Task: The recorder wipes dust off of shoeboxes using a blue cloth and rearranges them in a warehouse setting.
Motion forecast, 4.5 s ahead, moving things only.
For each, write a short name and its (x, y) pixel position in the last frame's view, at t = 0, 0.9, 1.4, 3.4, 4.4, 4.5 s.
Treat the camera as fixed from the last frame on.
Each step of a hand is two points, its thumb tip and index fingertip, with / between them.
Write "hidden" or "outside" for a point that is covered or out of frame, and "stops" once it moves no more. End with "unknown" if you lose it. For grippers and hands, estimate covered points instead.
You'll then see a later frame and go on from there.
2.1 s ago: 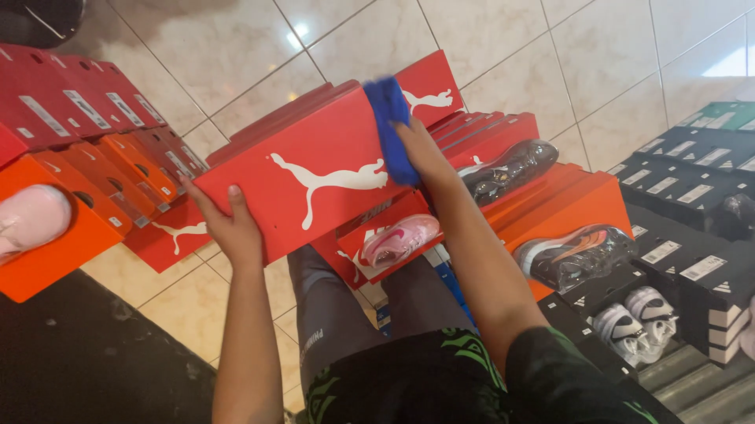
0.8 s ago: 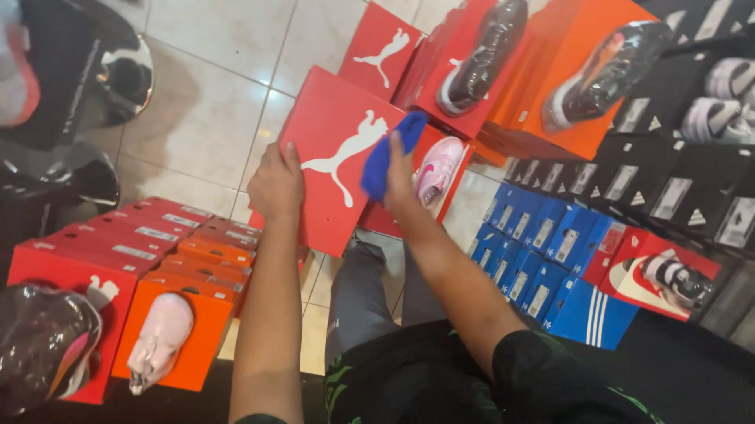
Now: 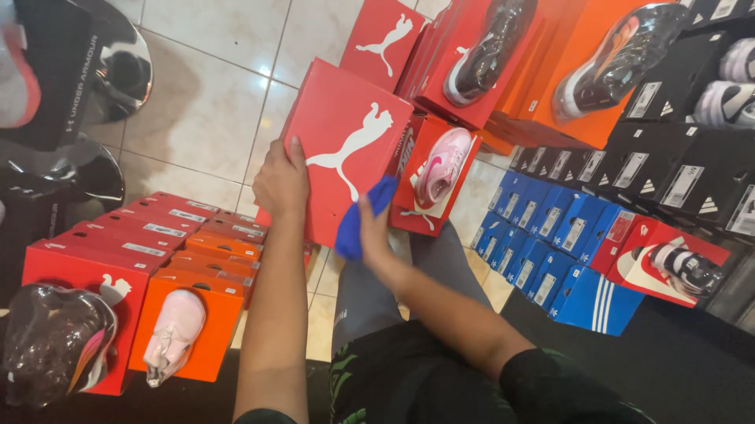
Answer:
blue cloth: (360, 219) (368, 202) (351, 238) (357, 241) (300, 234) (275, 224)
left hand: (296, 142)/(285, 151) (297, 144)/(284, 152) (295, 140)/(282, 149) (382, 245)/(353, 242) (323, 220)/(293, 217) (292, 210)/(263, 206)
right hand: (356, 194)/(384, 184) (369, 177)/(395, 167) (345, 219)/(367, 203) (385, 222)/(360, 211) (337, 167)/(314, 134) (336, 167)/(314, 135)

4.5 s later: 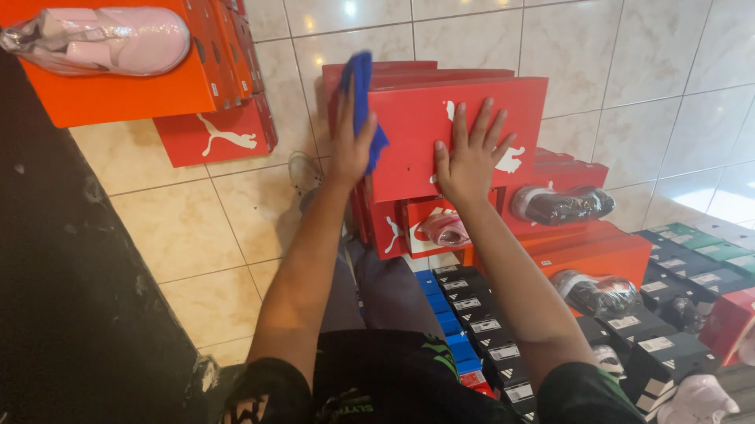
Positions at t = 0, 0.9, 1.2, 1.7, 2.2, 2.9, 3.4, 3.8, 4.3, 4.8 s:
blue cloth: (363, 108) (445, 102) (506, 122) (508, 110) (401, 90) (541, 140) (594, 172) (554, 234) (488, 207) (470, 203)
red Puma shoebox with white logo: (454, 135) (468, 135) (463, 131) (445, 126) (452, 128) (450, 126) (477, 157) (457, 188) (446, 192) (450, 193)
left hand: (376, 119)/(359, 84) (483, 144)/(490, 110) (438, 126)/(455, 104) (385, 121)/(372, 90) (379, 122)/(370, 87) (383, 119)/(370, 88) (349, 205)/(356, 164) (388, 248)/(356, 216) (373, 239)/(363, 214) (375, 236)/(366, 209)
right hand: (437, 140)/(461, 104) (507, 152)/(527, 115) (535, 167)/(560, 122) (476, 132)/(488, 94) (358, 59)/(379, 70) (552, 102)/(542, 113) (620, 163)/(620, 149) (559, 236)/(571, 218) (467, 228)/(480, 196) (448, 223)/(454, 189)

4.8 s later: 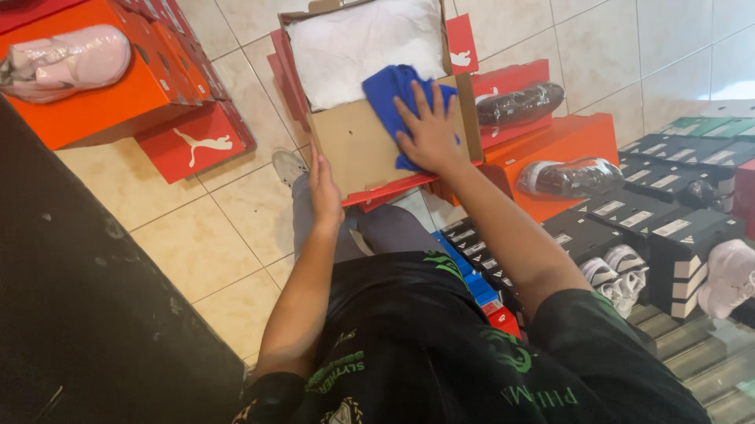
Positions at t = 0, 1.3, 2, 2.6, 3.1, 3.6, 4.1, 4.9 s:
blue cloth: (403, 108) (378, 119) (348, 139) (355, 124) (418, 98) (386, 104) (342, 137) (468, 60)
red Puma shoebox with white logo: (377, 100) (384, 89) (390, 96) (389, 90) (388, 92) (390, 85) (390, 85) (369, 24)
left hand: (322, 155)/(313, 139) (323, 152)/(314, 138) (323, 157)/(315, 140) (321, 161)/(313, 148) (326, 160)/(318, 146) (325, 157)/(318, 145) (322, 159)/(314, 147) (300, 78)/(309, 102)
right hand: (394, 137)/(388, 103) (375, 150)/(367, 118) (342, 173)/(327, 140) (354, 162)/(345, 123) (409, 134)/(405, 97) (386, 136)/(384, 94) (341, 177)/(326, 142) (475, 24)/(473, 34)

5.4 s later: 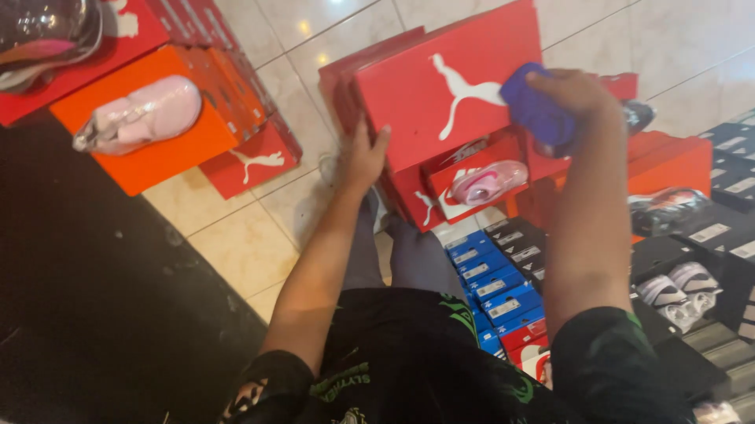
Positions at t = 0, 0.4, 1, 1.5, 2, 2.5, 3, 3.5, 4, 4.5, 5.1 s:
blue cloth: (537, 106) (529, 137) (337, 245) (297, 183) (295, 186) (385, 251) (469, 264) (469, 228) (474, 222) (474, 150) (432, 140)
red Puma shoebox with white logo: (451, 88) (444, 112) (250, 239) (239, 172) stops
left hand: (386, 128)/(365, 109) (371, 122)/(337, 98) (226, 255)/(204, 247) (212, 187)/(201, 181) (208, 188)/(194, 189) (285, 225)/(278, 216) (385, 245)/(385, 232) (353, 186)/(359, 177) (348, 130)/(356, 117) outside outside
right hand: (527, 76)/(534, 84) (523, 112)/(525, 125) (330, 227)/(333, 208) (299, 171)/(305, 159) (300, 173)/(311, 167) (395, 228)/(386, 226) (484, 253)/(472, 242) (492, 224)/(490, 207) (500, 216)/(500, 193) (497, 150)/(487, 141) (463, 146)/(452, 146)

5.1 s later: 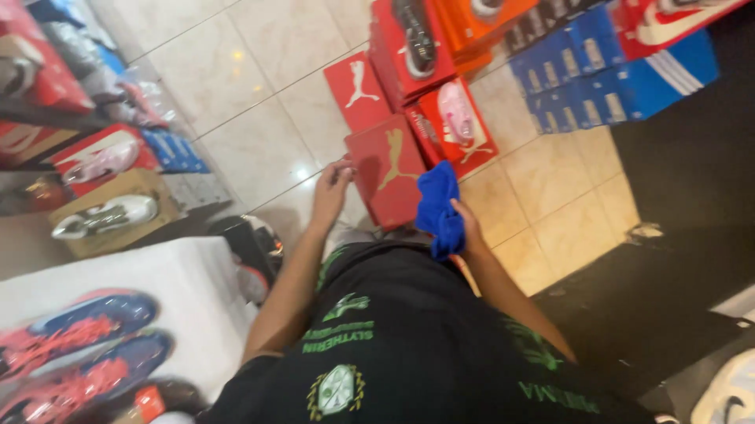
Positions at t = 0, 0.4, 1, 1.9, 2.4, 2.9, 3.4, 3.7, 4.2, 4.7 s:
blue cloth: (439, 210) (437, 188) (354, 176) (329, 123) (352, 138) (341, 118) (301, 60) (297, 86) (359, 180) (402, 215)
red Puma shoebox with white logo: (357, 90) (357, 90) (357, 90) (357, 90) (354, 94) (342, 85) (302, 16) (309, 38) (363, 133) (393, 166)
left hand: (350, 171)/(353, 163) (327, 137)/(330, 133) (262, 66)/(268, 65) (316, 61)/(313, 64) (347, 87)/(342, 75) (320, 69)/(318, 62) outside (296, 7)/(300, 5) (346, 101)/(347, 94) (370, 131)/(368, 124)
right hand: (443, 197)/(442, 192) (445, 168)/(448, 163) (363, 157)/(372, 164) (342, 111)/(350, 126) (364, 132)/(377, 145) (347, 108)/(355, 122) (307, 33)/(330, 67) (304, 64)/(332, 95) (368, 163)/(384, 182) (411, 208)/(423, 214)

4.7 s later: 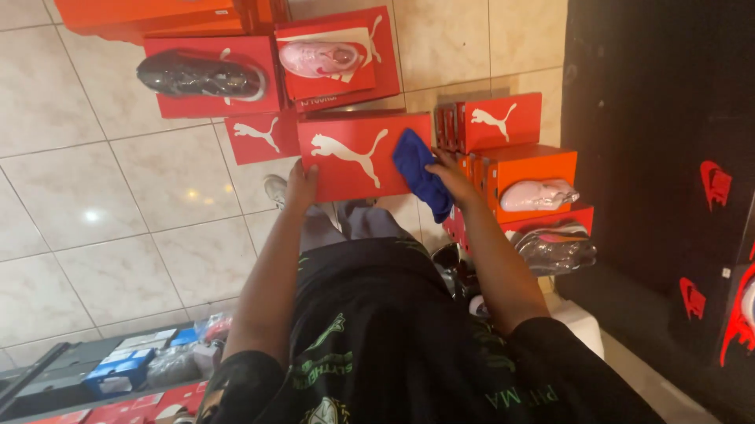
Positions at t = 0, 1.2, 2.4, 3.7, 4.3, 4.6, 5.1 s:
blue cloth: (421, 172) (304, 160) (330, 168) (346, 170) (374, 166) (405, 121) (341, 129)
left hand: (316, 162)/(307, 157) (307, 167)/(306, 157) (301, 160)/(298, 148) (291, 174)/(295, 167) (311, 152)/(295, 139) (324, 147)/(295, 135) (325, 147)/(293, 136)
right hand: (419, 163)/(429, 144) (318, 177)/(316, 142) (335, 186)/(322, 161) (347, 192)/(336, 170) (371, 187)/(362, 164) (394, 122)/(397, 109) (326, 111)/(328, 122)

